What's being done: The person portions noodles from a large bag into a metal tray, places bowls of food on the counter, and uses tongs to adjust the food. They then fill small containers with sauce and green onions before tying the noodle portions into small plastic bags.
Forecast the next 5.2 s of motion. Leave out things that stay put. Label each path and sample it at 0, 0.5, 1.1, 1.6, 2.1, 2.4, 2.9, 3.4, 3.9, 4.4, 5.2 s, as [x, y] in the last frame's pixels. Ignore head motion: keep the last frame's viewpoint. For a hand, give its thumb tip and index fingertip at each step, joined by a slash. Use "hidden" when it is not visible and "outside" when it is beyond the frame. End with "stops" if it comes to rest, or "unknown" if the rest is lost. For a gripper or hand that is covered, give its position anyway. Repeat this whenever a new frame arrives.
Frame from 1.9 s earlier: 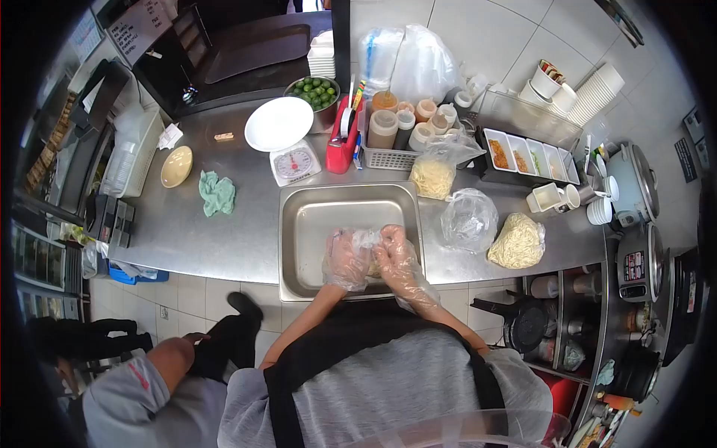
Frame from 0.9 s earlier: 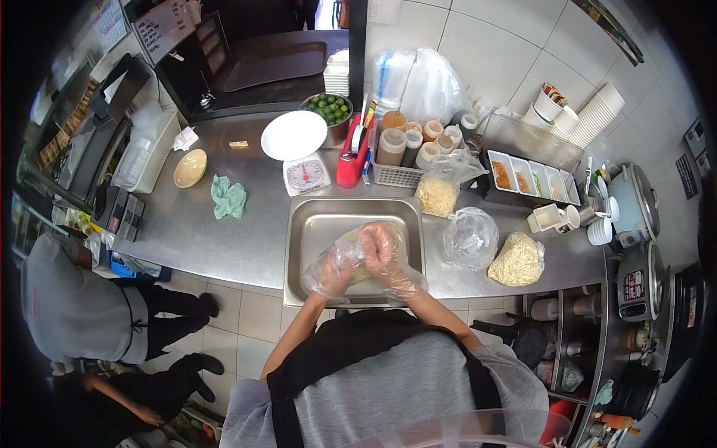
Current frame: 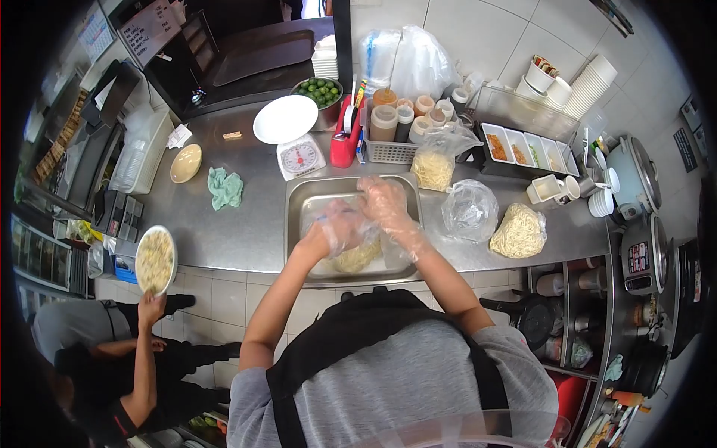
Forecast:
large clear plastic noodle bag: [358, 237] [358, 222] [352, 230] [349, 230] [348, 230] [348, 218] [341, 218] [347, 210] [347, 190] [339, 238] [353, 224]
clump of yellow noodles: [357, 253] [359, 229] [353, 235] [348, 233] [346, 231] [341, 223] [333, 227] [343, 217] [341, 199] [335, 249] [343, 238]
left hand: [359, 235]/[363, 224] [363, 245]/[358, 242] [327, 243]/[323, 242] [336, 259]/[335, 256] [323, 267]/[322, 261] [311, 223]/[313, 211] [346, 177]/[348, 164] [344, 179]/[346, 176] [328, 170]/[336, 159] [324, 228]/[329, 212] [333, 204]/[332, 208]
right hand: [359, 200]/[363, 186] [358, 190]/[366, 183] [372, 196]/[376, 193] [371, 200]/[378, 196] [375, 192]/[382, 193] [365, 183]/[371, 185] [353, 174]/[358, 170] [386, 195]/[379, 182] [363, 164]/[365, 154] [354, 221]/[357, 220] [364, 223]/[367, 220]

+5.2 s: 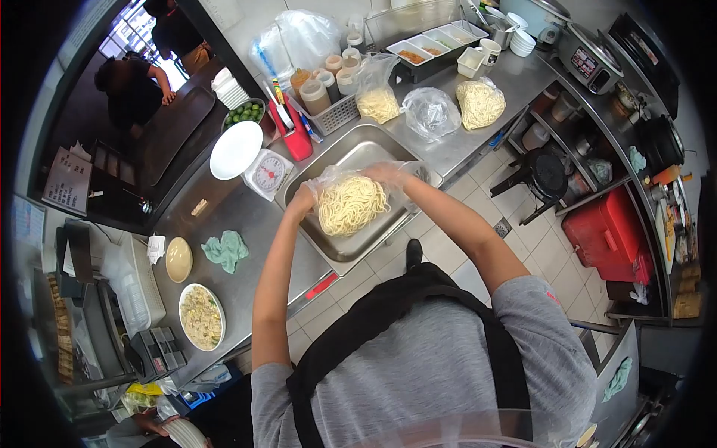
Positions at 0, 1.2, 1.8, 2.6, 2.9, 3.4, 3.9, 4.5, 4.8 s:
large clear plastic noodle bag: [351, 188] [349, 151] [372, 142] [380, 118] [393, 121] [423, 106] [424, 82] [221, 378] [226, 430]
clump of yellow noodles: [352, 205] [354, 190] [351, 185] stops
crumpled empty clear plastic bag: [431, 113] [431, 113] [431, 113] [431, 113] [431, 113] [423, 103] [420, 77] [216, 365] [224, 420]
left hand: [324, 183]/[325, 189] [335, 146]/[337, 137] [346, 141]/[323, 106] [214, 277]/[228, 218] [208, 275]/[198, 236] [288, 297]/[272, 265] [307, 327]/[292, 295] outside outside
right hand: [359, 180]/[359, 178] [356, 146]/[348, 143] [389, 126]/[378, 120] [406, 108]/[399, 97] [438, 114]/[427, 103] [427, 138]/[429, 105] [436, 85]/[439, 77] [233, 363]/[222, 353] [221, 421]/[215, 413]

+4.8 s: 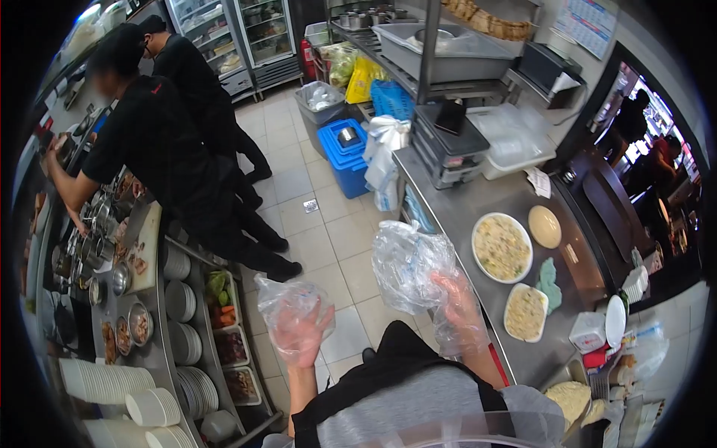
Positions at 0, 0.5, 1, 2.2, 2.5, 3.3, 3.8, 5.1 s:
large clear plastic noodle bag: [408, 267] [356, 140] [326, 122] hidden hidden hidden hidden hidden
crumpled empty clear plastic bag: [414, 262] [359, 136] [328, 119] hidden hidden hidden hidden hidden
left hand: [274, 320]/[283, 293] [258, 158]/[266, 144] [268, 105]/[274, 100] [323, 49]/[336, 44] [364, 62]/[382, 56] [522, 234]/[536, 255] [581, 380]/[580, 414] [559, 420]/[586, 390]
right hand: [435, 278]/[435, 263] [364, 141]/[365, 139] [331, 118]/[332, 123] [341, 62]/[347, 59] [376, 88]/[385, 84] [467, 286]/[481, 293] [485, 425]/[487, 431] [581, 411]/[584, 409]

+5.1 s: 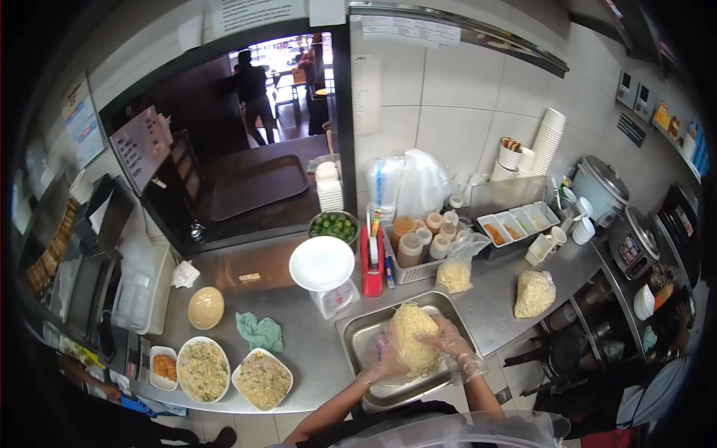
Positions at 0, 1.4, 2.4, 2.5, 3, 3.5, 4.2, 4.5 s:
clump of yellow noodles: [413, 338] [422, 349] [421, 353] [417, 353] [418, 352] [409, 362] [421, 355] [414, 357]
left hand: [412, 370]/[393, 321] [415, 366]/[396, 335] [399, 362]/[390, 341] [396, 362]/[388, 341] [412, 364]/[393, 331] [386, 359]/[378, 336] [394, 354]/[378, 339] [387, 349]/[378, 336]
right hand: [417, 337]/[423, 320] [431, 360]/[423, 319] [411, 365]/[406, 336] [408, 366]/[400, 337] [413, 362]/[408, 342] [420, 355]/[409, 333] [415, 347]/[406, 329] [418, 350]/[409, 334]

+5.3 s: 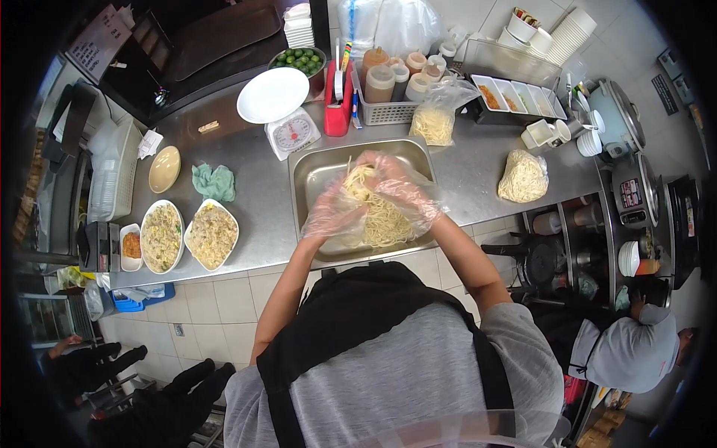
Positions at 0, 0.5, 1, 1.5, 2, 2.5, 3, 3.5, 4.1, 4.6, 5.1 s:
clump of yellow noodles: [373, 208] [368, 202] [362, 200] [370, 201] [366, 197] [368, 203] [364, 196] [362, 201] [362, 198] [359, 202] [361, 205]
left hand: [358, 200]/[348, 176] [348, 209]/[336, 194] [336, 214]/[318, 176] [367, 218]/[358, 180] [346, 186]/[342, 160] [344, 209]/[331, 179] [342, 195]/[331, 177] [352, 221]/[360, 184] [338, 181]/[330, 165] [360, 215]/[348, 162] [333, 197]/[327, 177]
right hand: [364, 183]/[359, 168] [387, 216]/[393, 181] [388, 203]/[371, 170] [373, 211]/[374, 177] [397, 187]/[399, 153] [363, 206]/[348, 170] [380, 177]/[391, 148] [404, 226]/[396, 184] [392, 184]/[391, 154] [372, 212]/[365, 170] [401, 194]/[402, 168]

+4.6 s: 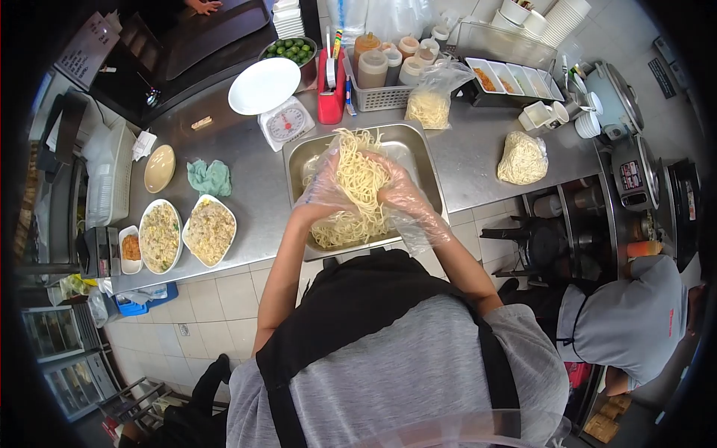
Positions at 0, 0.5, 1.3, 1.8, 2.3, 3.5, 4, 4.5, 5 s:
left hand: [358, 201]/[343, 148] [330, 184]/[323, 165] [340, 201]/[339, 178] [350, 187]/[346, 167] [356, 188]/[348, 178] [378, 163]/[367, 167] [368, 179]/[367, 176] [349, 197]/[348, 187] [189, 261]/[189, 256]
right hand: [370, 198]/[361, 155] [399, 179]/[399, 152] [403, 173]/[391, 155] [368, 183]/[360, 162] [369, 184]/[358, 170] [346, 201]/[353, 170] [447, 194]/[432, 181] [353, 182]/[340, 170] [384, 167]/[371, 140]

